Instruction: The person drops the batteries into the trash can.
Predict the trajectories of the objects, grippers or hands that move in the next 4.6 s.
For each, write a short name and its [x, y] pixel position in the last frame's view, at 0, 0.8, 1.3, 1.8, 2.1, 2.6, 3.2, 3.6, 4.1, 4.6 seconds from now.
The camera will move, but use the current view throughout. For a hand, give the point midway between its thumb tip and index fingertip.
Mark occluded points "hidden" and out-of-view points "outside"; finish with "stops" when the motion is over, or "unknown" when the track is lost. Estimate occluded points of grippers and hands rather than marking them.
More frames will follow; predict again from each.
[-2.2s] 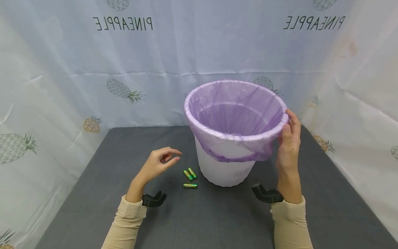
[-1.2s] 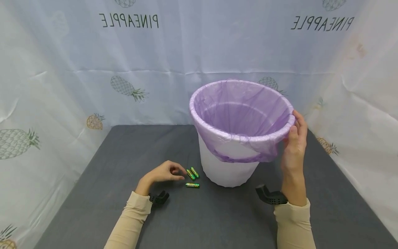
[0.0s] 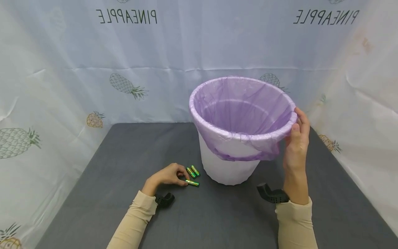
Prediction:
green and yellow battery: [192, 183] [191, 180] [189, 173] [187, 163] [185, 156] [180, 146] [181, 135] [181, 128] [180, 120] [181, 115]
left hand: [187, 186] [186, 182] [183, 175] [181, 167] [179, 160] [173, 151] [173, 138] [173, 133] [172, 125] [173, 120]

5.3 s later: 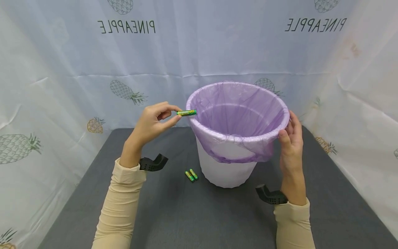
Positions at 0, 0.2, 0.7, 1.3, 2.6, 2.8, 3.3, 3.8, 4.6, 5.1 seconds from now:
green and yellow battery: [187, 113] [192, 111] [198, 112] [198, 117] hidden hidden hidden hidden hidden hidden
left hand: [180, 117] [185, 116] [190, 115] [191, 114] [179, 140] [179, 145] [181, 155] [186, 165] [190, 175] [191, 176]

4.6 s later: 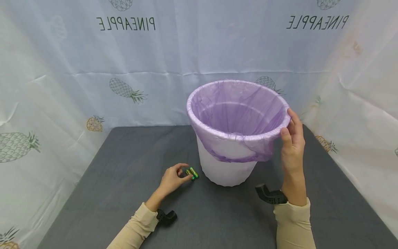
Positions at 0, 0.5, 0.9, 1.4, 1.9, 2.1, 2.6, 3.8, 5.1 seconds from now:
green and yellow battery: [190, 174] [190, 174] [190, 174] [190, 174] [189, 174] [189, 173] [188, 173] [185, 164] [177, 151]
left hand: [190, 174] [191, 175] [191, 176] [190, 176] [190, 176] [190, 176] [189, 176] [185, 166] [177, 153]

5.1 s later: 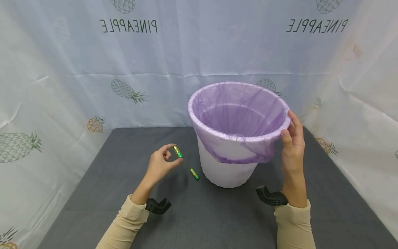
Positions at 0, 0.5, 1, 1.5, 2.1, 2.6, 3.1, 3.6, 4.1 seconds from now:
green and yellow battery: [178, 151] [176, 148] [175, 143] [174, 139] [172, 131] [174, 123] [179, 116] [186, 113] [195, 112]
left hand: [178, 154] [176, 150] [175, 145] [173, 141] [172, 133] [174, 125] [179, 118] [186, 115] [195, 113]

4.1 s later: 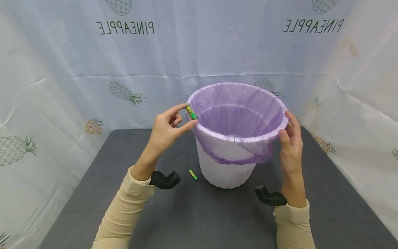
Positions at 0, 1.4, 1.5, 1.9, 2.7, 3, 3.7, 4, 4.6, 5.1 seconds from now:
left hand: [192, 114] [189, 117] [187, 118] [179, 124] [179, 143] [181, 148] [185, 156] [187, 158] [190, 166] [192, 170]

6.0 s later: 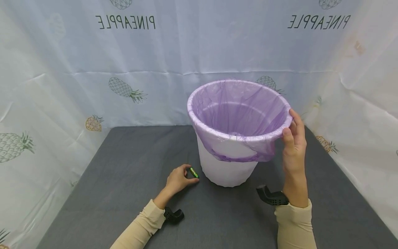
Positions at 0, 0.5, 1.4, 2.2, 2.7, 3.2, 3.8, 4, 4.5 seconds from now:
green and yellow battery: [195, 173] [194, 172] [191, 169] [187, 163] [183, 157] [178, 150] [176, 141] [176, 138] [176, 129]
left hand: [195, 175] [194, 175] [191, 171] [187, 165] [182, 159] [177, 151] [175, 143] [175, 140] [175, 130]

